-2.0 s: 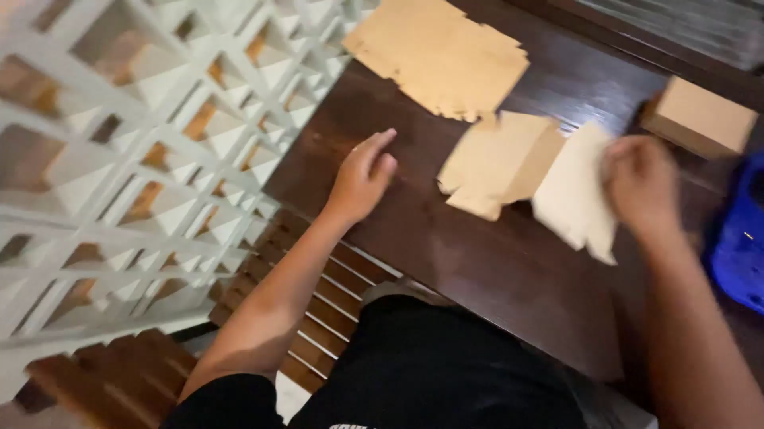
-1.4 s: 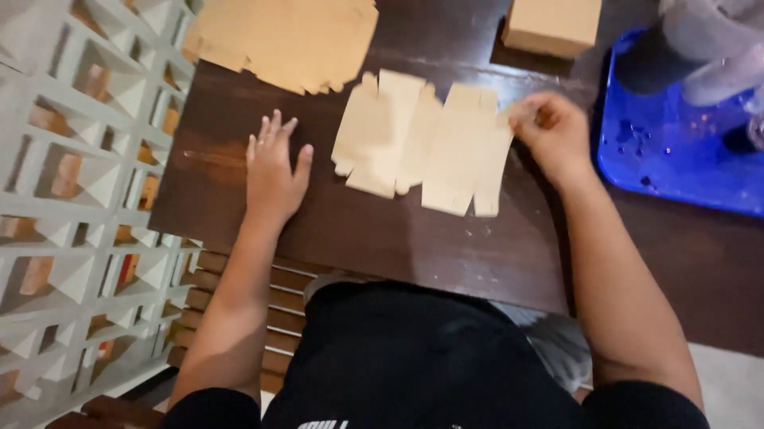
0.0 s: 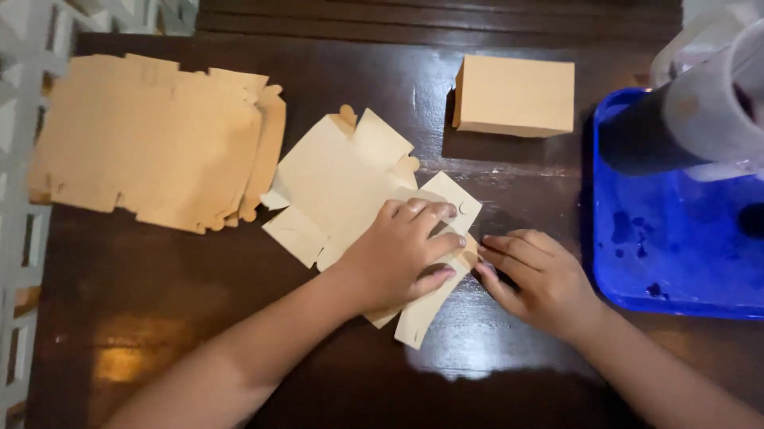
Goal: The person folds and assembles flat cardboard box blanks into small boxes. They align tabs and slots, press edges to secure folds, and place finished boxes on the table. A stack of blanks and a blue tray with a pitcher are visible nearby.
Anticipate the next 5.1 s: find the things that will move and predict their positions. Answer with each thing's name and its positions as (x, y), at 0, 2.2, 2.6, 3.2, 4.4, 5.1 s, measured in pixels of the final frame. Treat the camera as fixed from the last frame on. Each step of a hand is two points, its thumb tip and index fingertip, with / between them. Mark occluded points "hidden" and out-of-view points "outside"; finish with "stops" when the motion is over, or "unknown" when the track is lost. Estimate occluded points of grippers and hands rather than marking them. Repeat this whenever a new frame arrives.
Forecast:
flat die-cut cardboard box blank: (372, 220) (390, 205) (409, 205) (390, 221) (393, 220) (397, 212)
left hand: (450, 272)/(458, 242) (442, 286)/(461, 238) (450, 311)/(461, 248) (445, 308)/(447, 254) (440, 312)/(464, 253) (437, 314)/(462, 260)

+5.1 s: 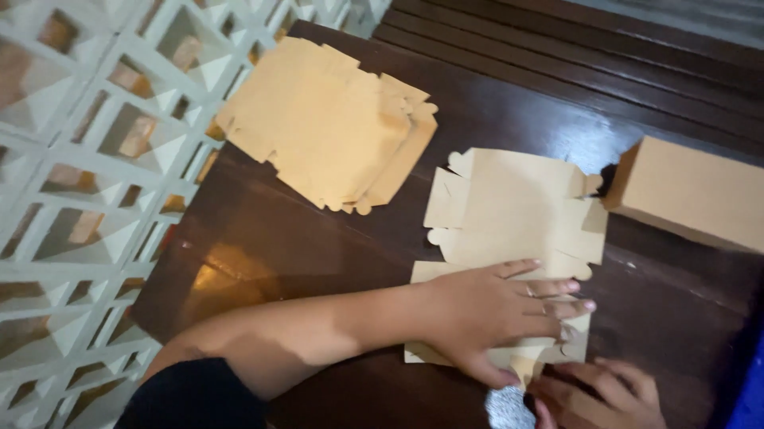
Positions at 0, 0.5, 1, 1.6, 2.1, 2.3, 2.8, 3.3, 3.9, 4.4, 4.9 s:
left hand: (513, 385)/(563, 341) (521, 385)/(572, 337) (528, 385)/(578, 338) (520, 386)/(586, 343) (527, 390)/(584, 343) (532, 389)/(585, 345) (532, 388)/(582, 345) (533, 385)/(576, 337) (503, 199)/(542, 205) (515, 213)/(493, 227) (549, 335)/(543, 332)
right hand: (540, 393)/(534, 386) (535, 407)/(535, 393) (544, 404)/(550, 402) (566, 403)/(568, 407) (563, 398)/(571, 404) (563, 399)/(573, 404) (557, 393)/(566, 388) (548, 389)/(552, 374) (538, 382)/(540, 382) (538, 374)/(532, 365) (593, 362)/(599, 315)

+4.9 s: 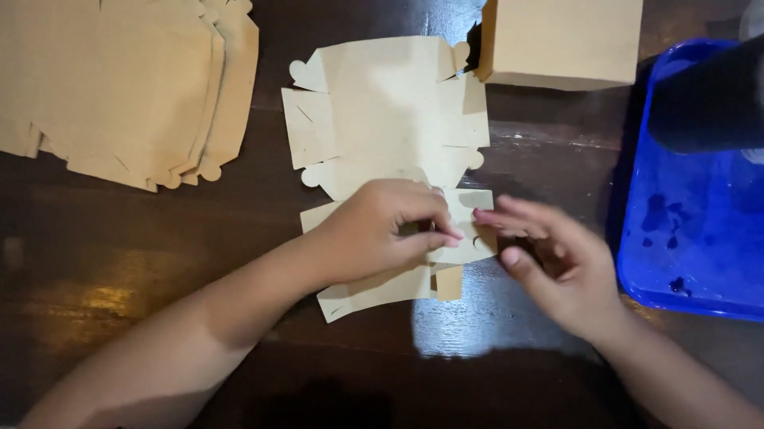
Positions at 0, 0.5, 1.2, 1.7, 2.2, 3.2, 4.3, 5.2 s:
left hand: (457, 244)/(451, 243) (460, 247)/(445, 251) (434, 182)/(458, 196) (356, 114)/(360, 179) (359, 115)/(356, 167) (447, 276)/(449, 253) (444, 280)/(450, 251) (450, 288)/(457, 261)
right hand: (505, 252)/(500, 203) (598, 205)/(581, 211) (551, 234)/(529, 215) (459, 293)/(447, 282) (460, 292)/(452, 286) (459, 292)/(459, 293) (458, 296)/(459, 298) (460, 305)/(463, 307)

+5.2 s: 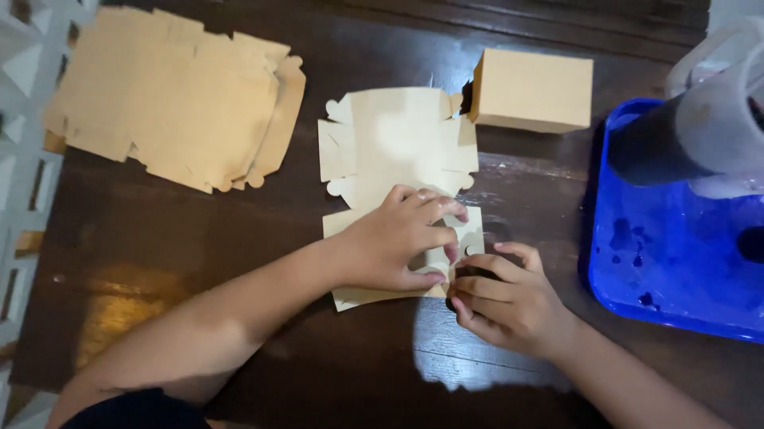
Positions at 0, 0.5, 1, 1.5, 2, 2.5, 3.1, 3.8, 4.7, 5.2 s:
left hand: (445, 282)/(451, 260) (454, 282)/(451, 261) (455, 272)/(472, 247) (443, 281)/(463, 250) (446, 281)/(462, 250) (444, 279)/(464, 249) (446, 279)/(459, 243) (441, 275)/(458, 247) (439, 273)/(457, 249) (291, 146)/(300, 138)
right hand: (452, 295)/(454, 297) (456, 310)/(461, 310) (452, 315)/(456, 316) (450, 304)/(452, 307) (454, 289)/(454, 291) (451, 301)/(454, 304) (449, 295)/(461, 303) (450, 281)/(454, 285) (447, 288)/(447, 291) (454, 281)/(458, 286)

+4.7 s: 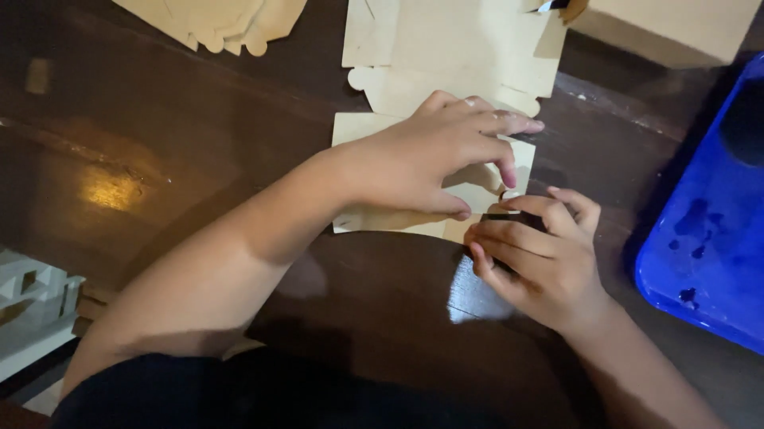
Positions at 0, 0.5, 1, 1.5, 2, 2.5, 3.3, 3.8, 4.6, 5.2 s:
flat die-cut cardboard box blank: (442, 105) (448, 110) (452, 125) (453, 115) (455, 105) (453, 117) (444, 108) stops
left hand: (465, 217)/(497, 194) outside (351, 33)/(339, 6) (338, 80)/(322, 52) unknown
right hand: (472, 237)/(470, 240) (482, 230)/(486, 237) (487, 230)/(490, 243) (486, 226)/(488, 234) (485, 226)/(487, 237) (472, 251)/(473, 252) (477, 234)/(480, 236) (479, 233)/(484, 230) (482, 237)/(485, 234) (472, 250)/(474, 246)

